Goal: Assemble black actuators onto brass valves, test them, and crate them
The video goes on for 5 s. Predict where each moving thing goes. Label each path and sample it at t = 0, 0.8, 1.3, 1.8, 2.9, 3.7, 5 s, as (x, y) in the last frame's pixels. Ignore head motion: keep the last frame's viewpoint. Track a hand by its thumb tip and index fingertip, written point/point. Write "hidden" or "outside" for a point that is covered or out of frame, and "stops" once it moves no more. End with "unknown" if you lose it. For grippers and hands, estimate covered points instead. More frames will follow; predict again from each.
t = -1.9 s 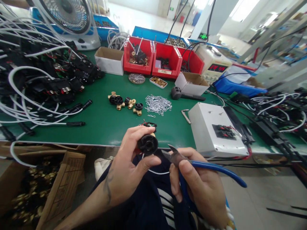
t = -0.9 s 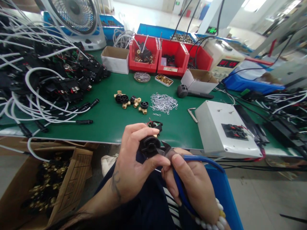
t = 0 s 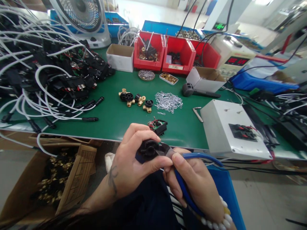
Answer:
brass valve with black collar: (150, 149) (145, 140) (146, 138) (146, 149) (143, 154) stops
blue-handled cutting pliers: (181, 162) (181, 153) (179, 157) (178, 162) (174, 159) (175, 159) (172, 159)
left hand: (171, 159)/(159, 142) (159, 151)/(147, 130) (154, 145)/(154, 128) (170, 160)/(154, 138) (168, 155)/(153, 144) (166, 155)/(157, 149) (168, 157)/(155, 146)
right hand: (171, 150)/(165, 170) (177, 140)/(167, 156) (172, 145)/(164, 164) (169, 150)/(162, 171) (168, 146)/(161, 164) (169, 147)/(164, 167) (164, 145)/(159, 168)

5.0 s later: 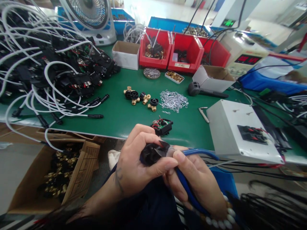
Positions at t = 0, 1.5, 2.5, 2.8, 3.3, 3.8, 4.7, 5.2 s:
brass valve with black collar: (151, 155) (160, 148) (182, 158) (192, 160) (174, 150) (176, 153) (190, 159) (161, 137)
blue-handled cutting pliers: (183, 160) (192, 134) (200, 137) stops
black actuator with white cable: (163, 127) (163, 127) (163, 127) (168, 127) (172, 119) (190, 129) (188, 133) (156, 124)
left hand: (176, 157)/(162, 145) (178, 160)/(170, 134) (161, 118)/(156, 121) (171, 134)/(164, 120) (152, 114)/(162, 106) (163, 132)/(173, 101) (186, 165)/(180, 125) (162, 141)/(152, 120)
right hand: (173, 145)/(166, 168) (192, 131)/(196, 139) (180, 173)/(175, 147) (191, 175)/(186, 147) (181, 152)/(171, 140) (181, 158)/(180, 138) (220, 134)/(191, 118) (170, 112)/(169, 110)

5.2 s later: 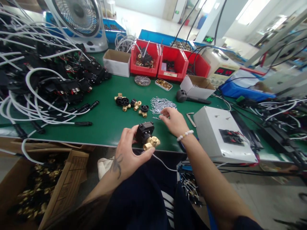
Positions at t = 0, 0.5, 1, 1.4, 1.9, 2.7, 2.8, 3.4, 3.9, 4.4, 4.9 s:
brass valve with black collar: (151, 142) (152, 145) (161, 156) (164, 159) (162, 158) (158, 144) stops
blue-handled cutting pliers: (182, 144) (182, 144) hidden hidden hidden (183, 141) (207, 126) (219, 124) (184, 133) (243, 111) (175, 139)
black actuator with white cable: (145, 131) (145, 132) (154, 137) (156, 139) (155, 139) (155, 131) stops
small metal retaining clip: (156, 118) (157, 120) (164, 140) (161, 143) (158, 144) (157, 135) stops
left hand: (152, 146)/(142, 126) (152, 149)/(143, 126) (160, 160)/(152, 126) (163, 162)/(155, 127) (160, 161)/(154, 128) (159, 147)/(153, 123) (159, 148)/(153, 123) (158, 148)/(154, 124) (158, 149)/(155, 124) stops
right hand: (160, 118)/(159, 115) (158, 118)/(156, 119) (170, 134)/(168, 138) (169, 137)/(160, 144) (166, 139)/(159, 147) (189, 148)/(184, 140) (198, 134)/(195, 128) (193, 128)/(194, 123) (185, 137)/(181, 132) (203, 122)/(205, 117) (183, 140)/(180, 136)

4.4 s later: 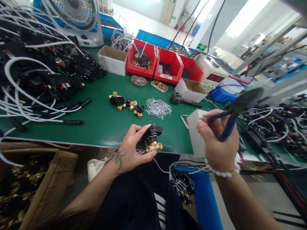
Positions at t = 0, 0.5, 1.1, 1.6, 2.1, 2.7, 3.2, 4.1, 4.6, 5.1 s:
blue-handled cutting pliers: (232, 115) (169, 140) (220, 122) (172, 139) (174, 130) (154, 154) (199, 133) (170, 144) (177, 131) (168, 136)
left hand: (153, 150)/(152, 125) (154, 150)/(152, 125) (154, 150)/(153, 125) (154, 149)/(151, 125) (156, 151)/(154, 127) (156, 152)/(155, 127) (155, 149)/(149, 140) (156, 151)/(150, 142) (153, 146)/(145, 138) (156, 147)/(151, 138)
right hand: (196, 124)/(198, 119) (177, 142)/(174, 137) (191, 129)/(191, 124) (179, 143)/(174, 139) (166, 135)/(166, 132) (160, 142)/(154, 142) (188, 136)/(185, 131) (180, 146)/(175, 142) (170, 139)/(174, 133) (184, 103)/(183, 101)

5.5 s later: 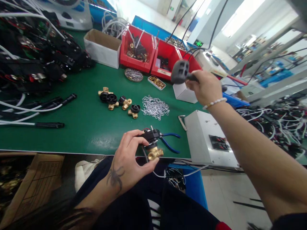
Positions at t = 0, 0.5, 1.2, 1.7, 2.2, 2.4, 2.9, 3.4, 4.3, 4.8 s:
blue-handled cutting pliers: (167, 141) (167, 141) (167, 141) (167, 141) (167, 141) (167, 141) (167, 141) (180, 138) (207, 133) (187, 151)
dark gray mallet: (186, 74) (186, 92) (184, 149) (196, 137) (182, 131) (184, 95) (178, 99) stops
left hand: (153, 155)/(147, 146) (152, 154)/(146, 147) (152, 154)/(147, 147) (151, 154)/(146, 147) (150, 152)/(144, 144) (149, 151)/(143, 141) (148, 153)/(144, 142) (150, 156)/(144, 145) (151, 159)/(146, 149) (151, 158)/(145, 149)

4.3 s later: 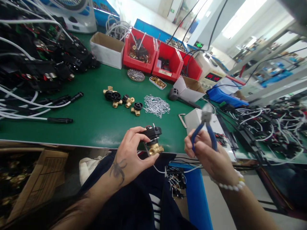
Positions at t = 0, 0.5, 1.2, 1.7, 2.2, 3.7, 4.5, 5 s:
blue-handled cutting pliers: (205, 127) (187, 144) (168, 149) (191, 140) (170, 144) (202, 136) (174, 142) (185, 141)
right hand: (192, 137)/(184, 138) (185, 144)/(183, 140) (179, 146)/(176, 143) (182, 142)/(178, 139) (180, 143)/(176, 140) (177, 139)/(173, 135) (181, 142)/(177, 140) (180, 142)/(176, 139)

